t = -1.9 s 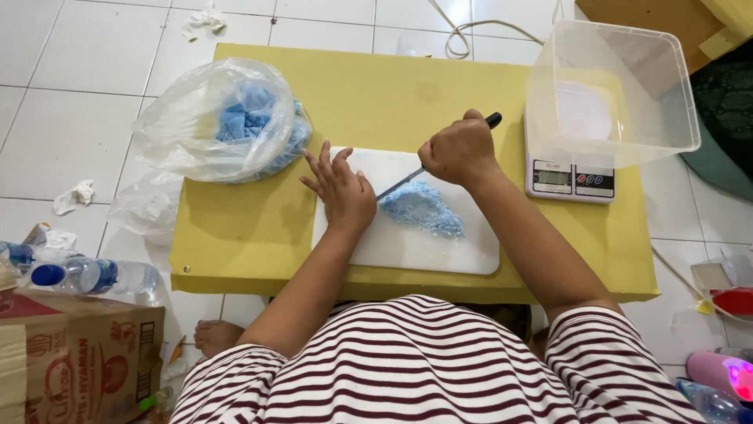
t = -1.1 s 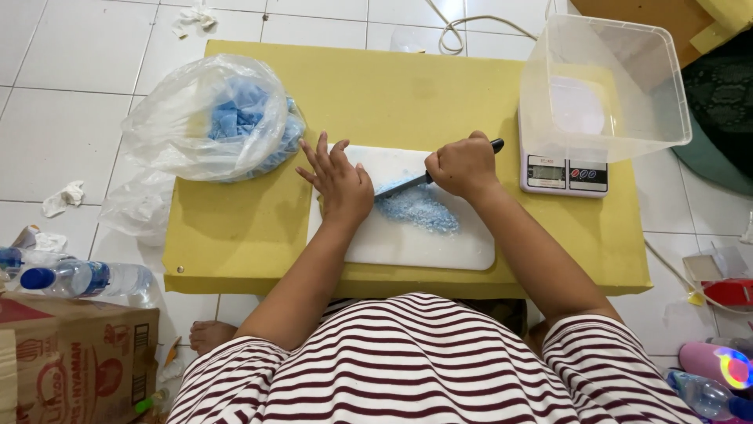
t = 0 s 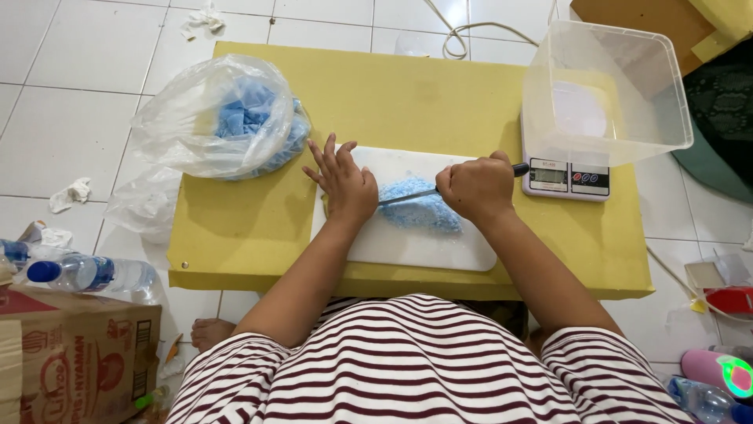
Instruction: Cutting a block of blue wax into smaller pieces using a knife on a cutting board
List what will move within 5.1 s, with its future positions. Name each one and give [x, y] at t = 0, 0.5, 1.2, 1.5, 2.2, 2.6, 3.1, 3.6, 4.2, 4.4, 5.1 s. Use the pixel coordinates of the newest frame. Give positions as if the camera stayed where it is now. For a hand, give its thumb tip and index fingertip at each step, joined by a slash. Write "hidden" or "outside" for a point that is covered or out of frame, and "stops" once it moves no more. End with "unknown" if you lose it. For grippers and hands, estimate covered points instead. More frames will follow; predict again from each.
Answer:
kitchen knife with black and red handle: [435, 191] [437, 198] [438, 209] [441, 206] [445, 208] [442, 213] [441, 224] [440, 233] stops
left hand: [362, 173]/[355, 148] [364, 174]/[357, 149] [373, 174]/[370, 146] stops
right hand: [451, 173]/[462, 190] [454, 179]/[465, 200] [458, 192]/[467, 214] [461, 184]/[470, 208] [464, 187]/[472, 212] [463, 195]/[472, 220] [464, 207]/[470, 234] [464, 219]/[471, 244] [462, 218]/[472, 243] [462, 216]/[473, 240] [454, 217]/[469, 237]

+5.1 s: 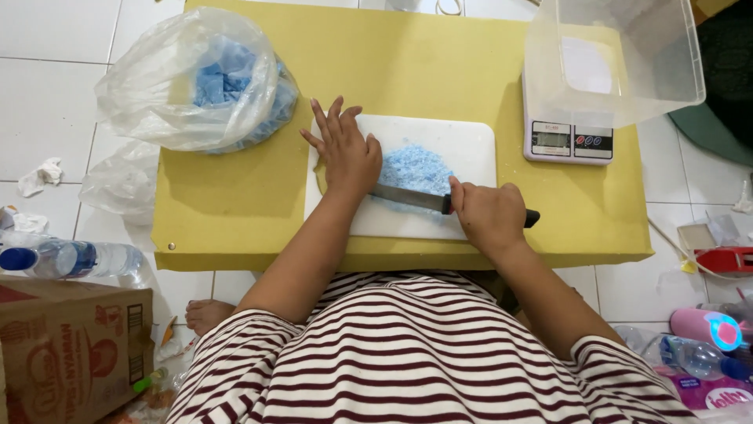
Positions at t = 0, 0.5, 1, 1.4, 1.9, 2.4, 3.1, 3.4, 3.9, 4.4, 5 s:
kitchen knife with black and red handle: [440, 203] [441, 215] [446, 205] [450, 195] [454, 185] [454, 178] [455, 166] [454, 165] [451, 158] [456, 163] [460, 169]
left hand: [368, 140]/[359, 114] [375, 141]/[367, 117] [380, 143]/[372, 119] [390, 151]/[382, 126] [393, 152]/[383, 128] [393, 154]/[385, 129] [394, 156]/[388, 132] [394, 155]/[388, 132] [395, 153]/[389, 129] [397, 148]/[391, 122] [403, 145]/[400, 116]
right hand: [453, 185]/[468, 206] [440, 222]/[464, 225] [449, 209]/[471, 209] [455, 201]/[477, 197] [458, 181]/[480, 183] [473, 153]/[482, 175] [474, 142]/[480, 154] [477, 138]/[481, 152] [470, 130]/[476, 146] [479, 138]/[485, 155] [484, 146]/[490, 164]

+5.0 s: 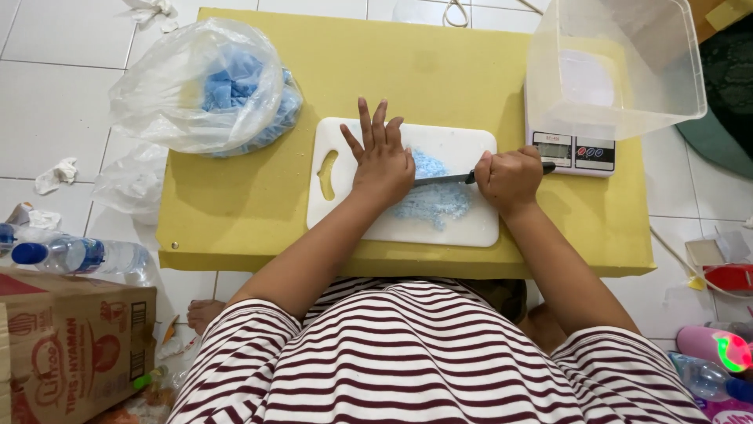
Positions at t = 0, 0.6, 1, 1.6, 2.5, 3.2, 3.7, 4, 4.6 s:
kitchen knife with black and red handle: [461, 178] [464, 185] [465, 192] [464, 206] [428, 215] [469, 194] [477, 197] [482, 193] [439, 237]
left hand: [406, 153]/[403, 124] [404, 155]/[398, 126] [411, 153]/[405, 124] [422, 154]/[415, 120] [325, 149]/[315, 127] [418, 224]/[421, 220] [431, 242]/[429, 241] [431, 234]/[429, 231] [351, 167]/[362, 165]
right hand: [485, 156]/[491, 174] [491, 165]/[496, 185] [490, 172]/[498, 196] [475, 214]/[486, 213] [441, 231]/[458, 234] [493, 215]/[507, 217] [499, 218]/[510, 221] [504, 217]/[512, 222] [465, 248]/[469, 241]

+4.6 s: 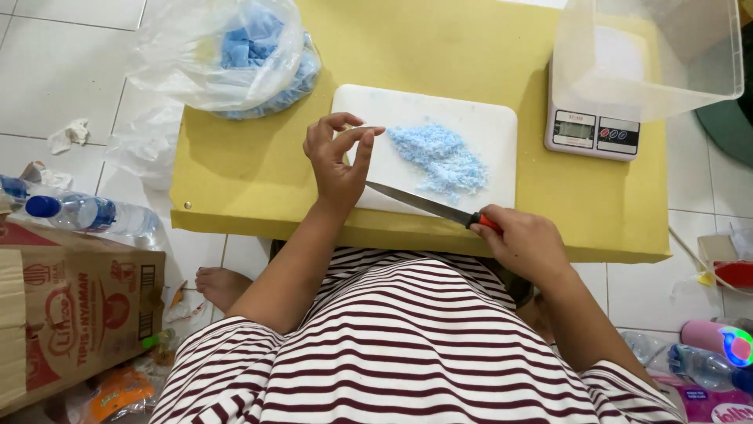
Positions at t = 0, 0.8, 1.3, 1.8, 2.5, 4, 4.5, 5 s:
kitchen knife with black and red handle: [453, 214] [461, 198] [477, 193] [477, 191] [479, 184] [481, 170] [483, 161] [479, 160]
left hand: [372, 133]/[382, 133] [409, 132]/[401, 118] [425, 149]/[410, 122] [427, 144]/[414, 117] [428, 142]/[414, 116] [422, 135]/[411, 112] stops
right hand: [479, 227]/[484, 220] [470, 206]/[492, 207] [508, 172]/[521, 204] [505, 175]/[513, 200] [505, 168]/[513, 191] [510, 146]/[516, 171] [511, 135]/[518, 162] [505, 134]/[514, 160]

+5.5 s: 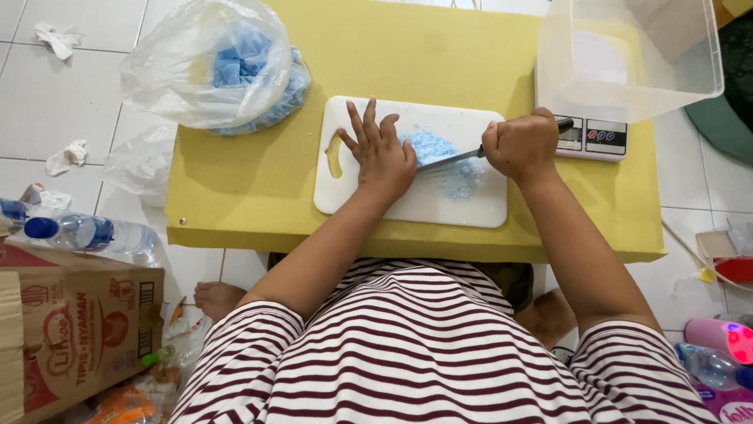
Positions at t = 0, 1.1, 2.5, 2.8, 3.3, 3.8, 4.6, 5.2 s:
kitchen knife with black and red handle: [471, 154] [475, 161] [472, 180] [469, 186] [469, 191] [477, 189] [474, 176] [471, 166]
left hand: [405, 145]/[398, 122] [403, 140]/[402, 115] [428, 128]/[406, 107] [425, 127]/[406, 104] [427, 130]/[406, 106] [428, 135]/[410, 115] [421, 137]/[404, 117] [412, 139]/[401, 117]
right hand: [494, 126]/[505, 148] [502, 137]/[512, 164] [499, 165]/[504, 191] [499, 169]/[504, 202] [497, 176]/[500, 204] [508, 172]/[511, 200] [498, 157]/[505, 179] [498, 141]/[506, 168]

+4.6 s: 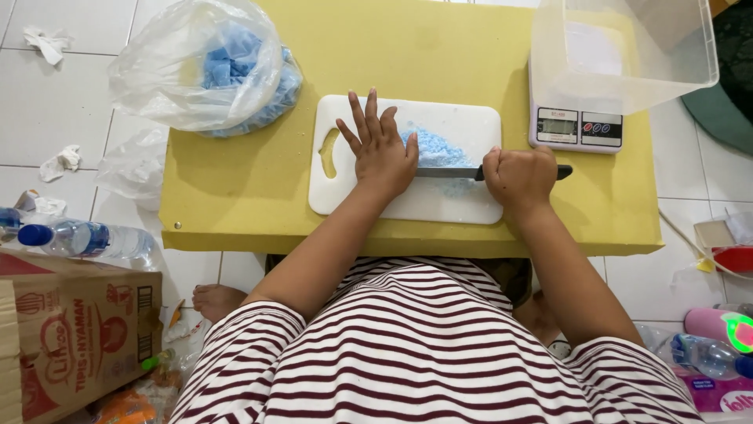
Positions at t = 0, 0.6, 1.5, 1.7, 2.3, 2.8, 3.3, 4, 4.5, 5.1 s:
kitchen knife with black and red handle: [468, 173] [465, 163] [460, 146] [461, 142] [452, 135] [443, 128] [436, 123] [425, 121] [396, 95] [426, 120]
left hand: [414, 135]/[396, 115] [405, 137]/[393, 115] [395, 138]/[387, 119] [394, 138]/[386, 120] [390, 138]/[380, 121] [382, 143]/[374, 126] [377, 143]/[367, 124] [372, 145]/[355, 127] [339, 127]/[323, 111] [360, 141]/[341, 122]
right hand: [492, 153]/[500, 175] [492, 137]/[501, 163] [484, 119]/[494, 139] [485, 113]/[496, 133] [472, 106]/[481, 123] [460, 91]/[478, 117] [451, 84]/[471, 109] [440, 82]/[462, 102] [405, 54]/[431, 73] [445, 85]/[464, 111]

